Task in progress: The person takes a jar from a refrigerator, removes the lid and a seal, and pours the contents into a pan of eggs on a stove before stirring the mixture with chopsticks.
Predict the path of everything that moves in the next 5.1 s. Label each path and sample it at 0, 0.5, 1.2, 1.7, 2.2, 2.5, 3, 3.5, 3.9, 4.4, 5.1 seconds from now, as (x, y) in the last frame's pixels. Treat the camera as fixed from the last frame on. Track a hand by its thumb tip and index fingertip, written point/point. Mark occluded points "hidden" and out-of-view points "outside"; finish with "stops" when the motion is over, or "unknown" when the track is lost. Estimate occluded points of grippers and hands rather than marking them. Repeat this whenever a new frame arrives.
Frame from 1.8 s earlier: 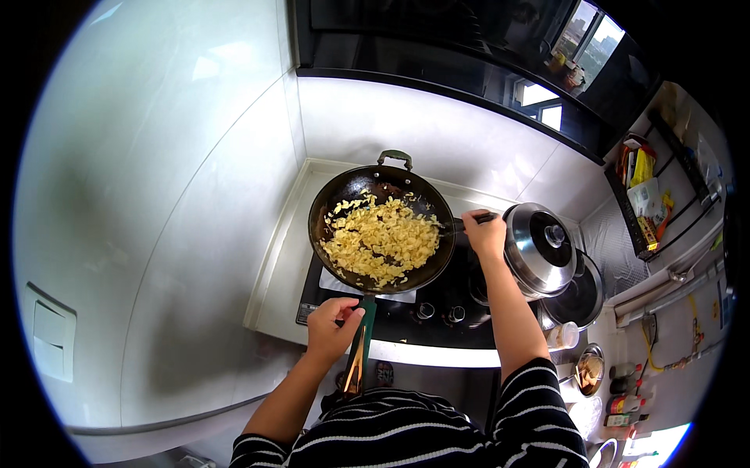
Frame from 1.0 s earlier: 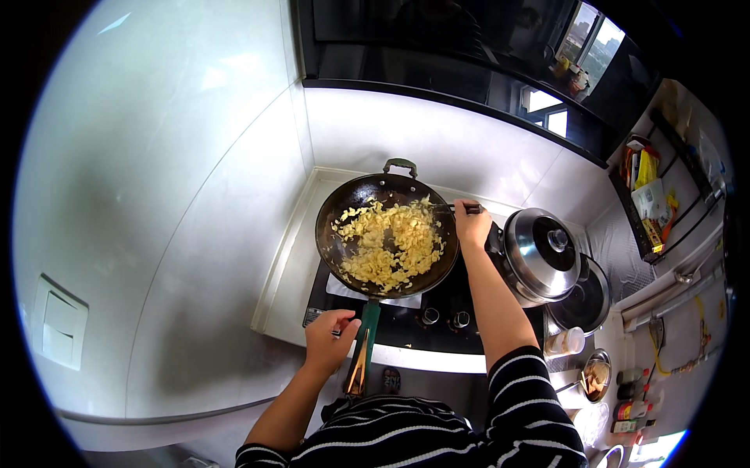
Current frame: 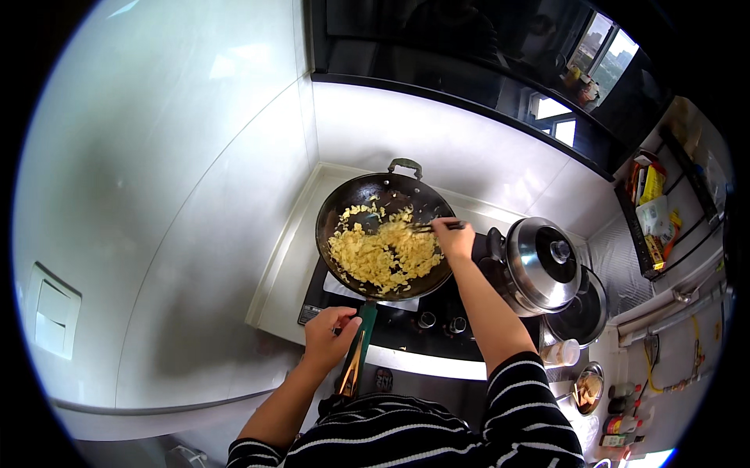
pair of dark chopsticks: (436, 227) (434, 239) (418, 251) (404, 230) (463, 221) (418, 255) (459, 218) (377, 242) (469, 240) (393, 295) (393, 295)
left hand: (358, 320)/(354, 311) (358, 321)/(353, 313) (357, 327)/(353, 318) (349, 330)/(344, 321) (354, 329)/(350, 321) (358, 328)/(356, 321) (353, 333)/(350, 324) (357, 330)/(353, 323) (358, 330)/(355, 322) (373, 326)/(370, 317) (377, 321)/(374, 312)
right hand: (437, 219)/(441, 225) (438, 228)/(438, 234) (425, 237)/(428, 244) (405, 222)/(406, 224) (453, 214)/(455, 218) (414, 251)/(417, 248) (457, 212)/(458, 213) (384, 231)/(382, 233) (461, 233)/(462, 238) (419, 301)/(413, 280) (415, 319)/(433, 318)

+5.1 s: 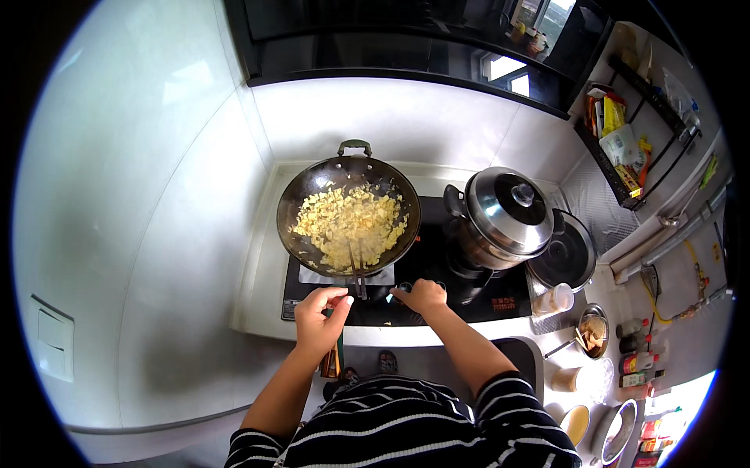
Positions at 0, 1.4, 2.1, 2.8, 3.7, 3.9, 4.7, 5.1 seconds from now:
pair of dark chopsticks: (357, 269) (370, 219) (403, 233) (418, 196) (389, 191) (349, 200) (350, 206) (375, 193)
left hand: (346, 299)/(342, 290) (322, 304)/(318, 299) (327, 305)/(324, 300) (327, 311)/(324, 306) (332, 308)/(328, 303) (333, 308)/(329, 303) (330, 308)/(327, 303) (327, 310)/(323, 305)
right hand: (394, 293)/(412, 289) (372, 213)/(375, 212) (404, 220)/(408, 224) (410, 184)/(416, 187) (385, 178)/(390, 183) (354, 188)/(356, 193) (356, 194)/(358, 198) (380, 178)/(385, 184)

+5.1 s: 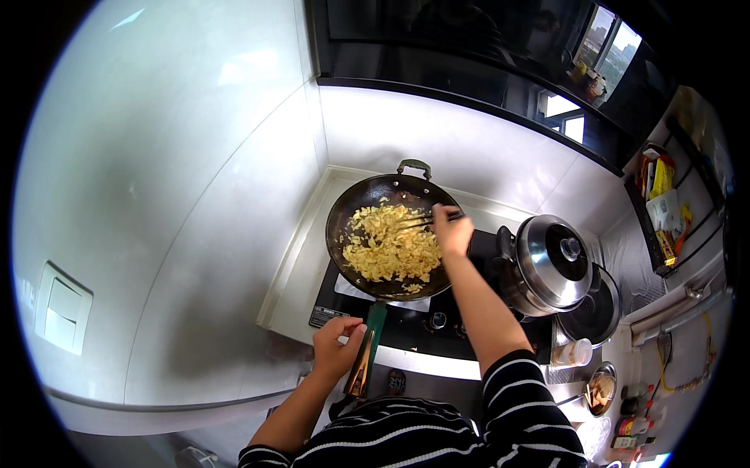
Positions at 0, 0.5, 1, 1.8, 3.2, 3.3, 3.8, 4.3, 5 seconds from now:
pair of dark chopsticks: (429, 220) (393, 227) (465, 223) (475, 232) (414, 238) (444, 227) (403, 230) (475, 217) (465, 241)
left hand: (362, 328)/(359, 322) (370, 328)/(367, 321) (383, 328)/(380, 319) unknown
right hand: (435, 205)/(439, 211) (397, 210)/(397, 217) (461, 207)/(465, 216) (469, 221)/(473, 226) (416, 227)/(419, 231) (451, 212)/(456, 221) (398, 219)/(399, 224) (473, 206)/(475, 211) (471, 229)/(473, 232)

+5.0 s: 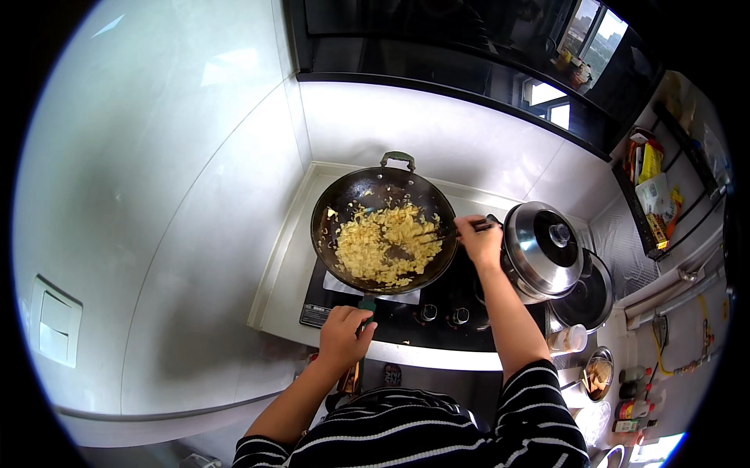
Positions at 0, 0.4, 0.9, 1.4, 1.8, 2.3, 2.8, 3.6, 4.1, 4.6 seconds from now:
pair of dark chopsticks: (452, 230) (420, 262) (462, 227) (388, 255) (418, 211) (418, 224) (389, 258) (409, 268) (449, 226) (374, 250)
left hand: (372, 325)/(369, 314) (373, 324)/(370, 313) (382, 310)/(380, 298) (377, 313)/(376, 303) stops
right hand: (458, 218)/(460, 221) (421, 252)/(423, 255) (459, 214)/(463, 215) (391, 246)/(394, 246) (421, 202)/(425, 204) (424, 210)/(429, 214) (386, 253)/(390, 252) (409, 257)/(410, 259) (455, 217)/(460, 218) (379, 236)/(382, 240)

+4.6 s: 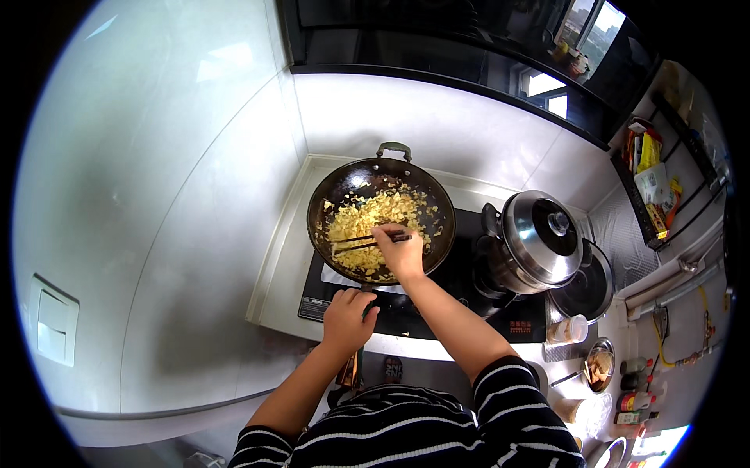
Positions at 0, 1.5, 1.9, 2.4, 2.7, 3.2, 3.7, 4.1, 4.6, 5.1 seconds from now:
pair of dark chopsticks: (371, 241) (430, 192) (386, 244) (424, 227) (384, 249) (415, 252) (447, 210) (380, 223) (440, 191) (366, 223)
right hand: (377, 227)/(380, 231) (427, 180)/(433, 186) (386, 232)/(388, 237) (421, 225)/(424, 222) (383, 241)/(384, 244) (413, 243)/(416, 243) (445, 202)/(448, 201) (377, 218)/(379, 217) (436, 182)/(441, 186) (366, 209)/(368, 214)

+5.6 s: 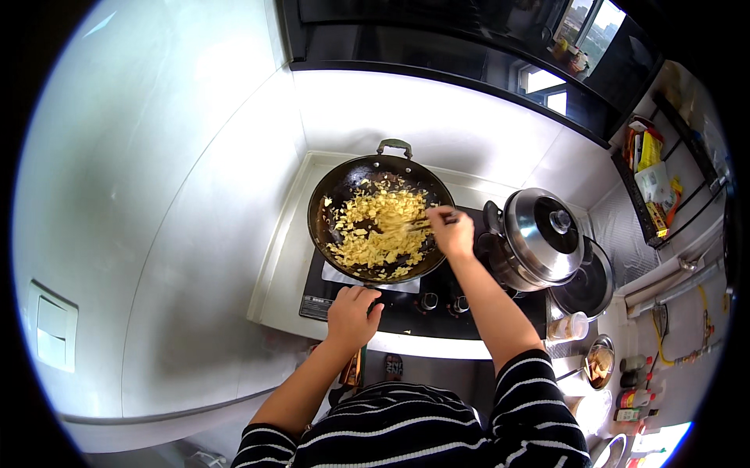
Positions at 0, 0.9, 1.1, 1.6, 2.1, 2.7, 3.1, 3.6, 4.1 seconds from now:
pair of dark chopsticks: (425, 223) (430, 235) (429, 241) (428, 242) (424, 264) (423, 269) (419, 273) (436, 248) (420, 253)
right hand: (430, 210)/(433, 213) (437, 215)/(438, 224) (433, 222)/(434, 231) (431, 225)/(433, 231) (424, 254)/(429, 258) (417, 262)/(425, 265) (411, 267)/(419, 269) (443, 234)/(444, 240) (418, 243)/(425, 245)

